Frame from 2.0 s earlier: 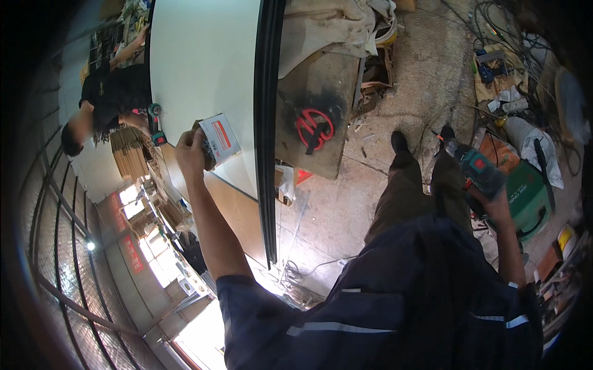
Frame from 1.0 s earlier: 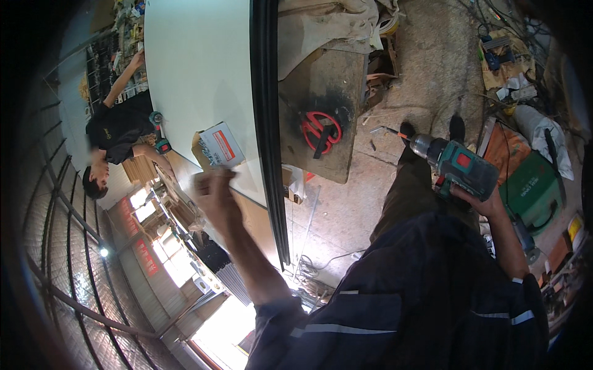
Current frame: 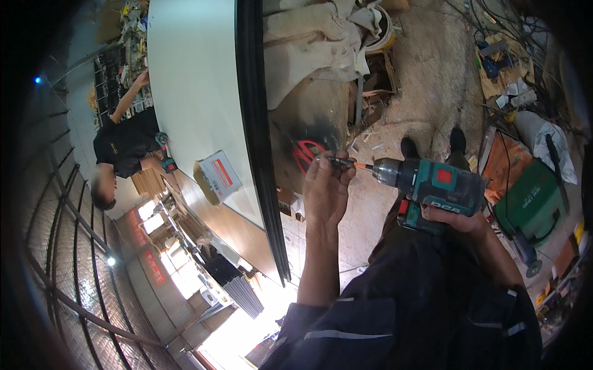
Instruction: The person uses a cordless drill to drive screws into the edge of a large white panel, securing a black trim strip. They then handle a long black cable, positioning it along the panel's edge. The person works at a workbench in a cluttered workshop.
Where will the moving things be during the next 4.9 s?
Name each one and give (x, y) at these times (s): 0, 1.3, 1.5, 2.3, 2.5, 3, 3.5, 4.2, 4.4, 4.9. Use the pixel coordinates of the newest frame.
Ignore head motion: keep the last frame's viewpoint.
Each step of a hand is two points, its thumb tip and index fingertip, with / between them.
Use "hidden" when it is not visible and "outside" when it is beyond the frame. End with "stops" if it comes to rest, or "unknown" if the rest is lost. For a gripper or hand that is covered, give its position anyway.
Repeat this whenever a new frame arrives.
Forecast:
teal DCA cordless drill: (439, 188) (390, 164) (396, 137) (345, 123) (346, 121) (348, 129) (355, 160) (349, 142) (349, 144) (340, 134)
small metal screw: (329, 158) (305, 120) (297, 94) (259, 96) (259, 97) (257, 99) (258, 114) (257, 109) (256, 110) hidden
left hand: (320, 161)/(329, 153) (291, 114)/(304, 111) (288, 95)/(300, 91) (257, 104)/(270, 98) (257, 105)/(270, 97) (262, 119)/(261, 118) (258, 135)/(232, 111) stops
right hand: (425, 217)/(424, 191) (387, 186)/(381, 157) (379, 174)/(372, 147) (331, 153)/(322, 133) (332, 149)/(321, 131) (329, 159)/(325, 141) (334, 187)/(325, 163) (325, 175)/(320, 154) (323, 174)/(319, 155) (320, 164)/(315, 147)

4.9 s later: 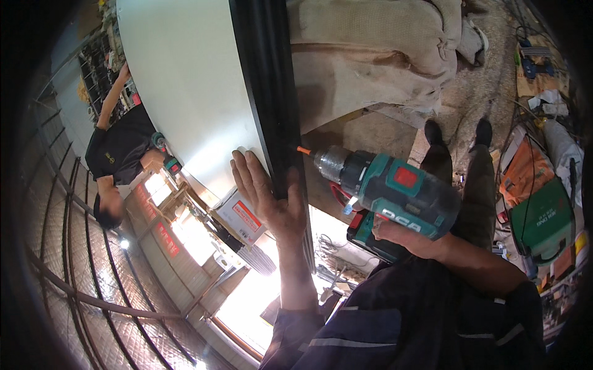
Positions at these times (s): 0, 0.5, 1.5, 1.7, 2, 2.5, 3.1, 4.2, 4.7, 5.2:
teal DCA cordless drill: (400, 193) (403, 191) (408, 185) (412, 178) (410, 181) (411, 182) (410, 176) (472, 190) (520, 217) (533, 215)
short flat metal strip: (350, 204) (350, 204) (350, 204) (350, 204) (350, 204) (350, 204) (350, 204) (350, 204) (350, 182) (220, 130)
left hand: (291, 173)/(250, 151) (295, 169)/(247, 152) (291, 166)/(246, 149) (290, 167)/(245, 149) (290, 166)/(245, 148) (293, 164)/(245, 150) (291, 164)/(244, 149) (322, 206)/(312, 199) (351, 200)/(342, 199) (230, 228)/(226, 221)
right hand: (375, 233)/(369, 209) (376, 232)/(372, 203) (378, 216)/(373, 203) (385, 212)/(384, 224) (380, 216)/(380, 221) (377, 216)/(374, 202) (377, 213)/(371, 198) (454, 205)/(429, 195) (504, 228)/(502, 212) (518, 223)/(516, 207)

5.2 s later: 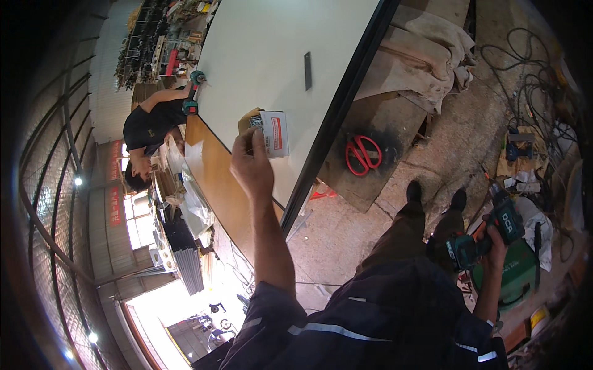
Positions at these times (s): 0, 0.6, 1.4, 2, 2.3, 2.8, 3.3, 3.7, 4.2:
teal DCA cordless drill: (503, 220) (502, 226) (568, 188) hidden hidden hidden hidden hidden hidden
white and red cardboard box of screws: (265, 134) (265, 134) outside outside hidden hidden hidden hidden hidden
left hand: (260, 132)/(256, 129) (246, 134)/(250, 143) outside outside outside outside unknown
right hand: (490, 226)/(487, 217) (486, 235)/(492, 224) (559, 191)/(561, 183) (576, 117)/(575, 114) (558, 70)/(557, 68) unknown

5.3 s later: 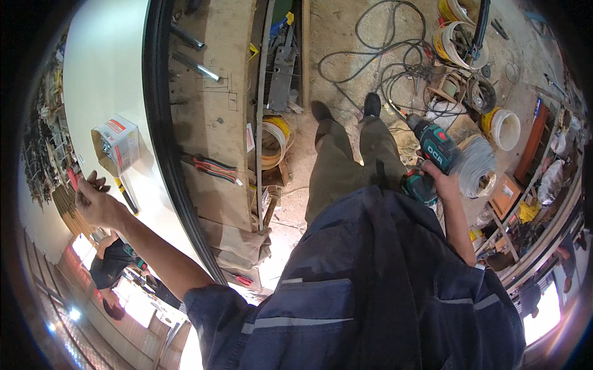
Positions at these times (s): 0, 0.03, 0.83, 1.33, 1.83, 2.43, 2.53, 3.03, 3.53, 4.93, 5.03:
teal DCA cordless drill: (435, 148) (437, 149) (427, 159) (411, 151) (346, 143) (258, 123) (262, 123) (255, 125) (259, 146) (254, 147) (250, 145)
small metal screw: hidden hidden hidden (297, 150) (225, 127) (171, 107) (167, 106) (163, 107) (162, 119) (157, 122) (156, 119)
left hand: (81, 179)/(89, 176) (86, 181)/(95, 178) (323, 144)/(331, 140) (299, 146)/(311, 143) (230, 124)/(243, 124) (164, 109)/(183, 101) (164, 110)/(182, 101) (165, 137)/(160, 131) (163, 148)/(142, 128) stops
right hand: (424, 166)/(424, 154) (425, 164)/(425, 152) (419, 184)/(408, 166) (402, 177)/(392, 158) (335, 175)/(328, 152) (245, 154)/(239, 144) (246, 154)/(240, 145) (238, 157)/(233, 145) (242, 165)/(235, 150) (240, 146)/(228, 151) (236, 147)/(225, 148)

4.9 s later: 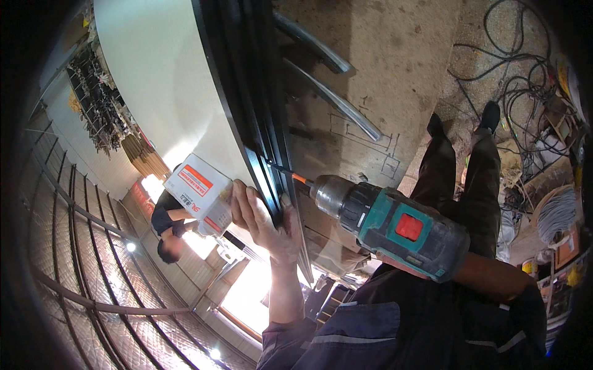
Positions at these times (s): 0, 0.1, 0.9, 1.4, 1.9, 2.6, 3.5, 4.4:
teal DCA cordless drill: (406, 233) (404, 235) (406, 223) (408, 209) (560, 202) (512, 208) (543, 210) (519, 197)
left hand: (285, 201)/(247, 189) (285, 201)/(247, 190) (288, 196)/(245, 185) (293, 188)/(240, 185) (271, 189)/(240, 183) (451, 163)/(450, 164) (456, 135)/(454, 136) (484, 194)/(482, 186)
right hand: (392, 234)/(369, 217) (390, 241)/(368, 217) (385, 257)/(378, 223) (396, 252)/(390, 219) (549, 202)/(550, 183) (508, 215)/(504, 207) (536, 218)/(538, 202) (513, 194)/(509, 187)

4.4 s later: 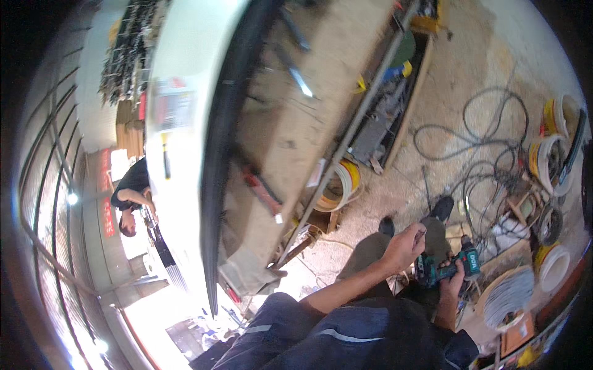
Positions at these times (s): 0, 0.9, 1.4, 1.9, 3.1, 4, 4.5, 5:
teal DCA cordless drill: (464, 263) (495, 294) (458, 292) (469, 276) (533, 231) hidden hidden hidden
white and red cardboard box of screws: (173, 104) (190, 102) (175, 104) (410, 179) hidden hidden hidden hidden
left hand: (422, 239)/(420, 230) (169, 112)/(180, 120) (158, 123)/(177, 124) (384, 183)/(389, 197) (499, 229)/(496, 213) outside outside unknown
right hand: (458, 259)/(454, 252) (481, 295)/(488, 289) (441, 291)/(446, 286) (450, 283)/(454, 277) (511, 245)/(518, 232) (529, 182)/(528, 171) (508, 223)/(507, 225) (563, 109)/(561, 110)

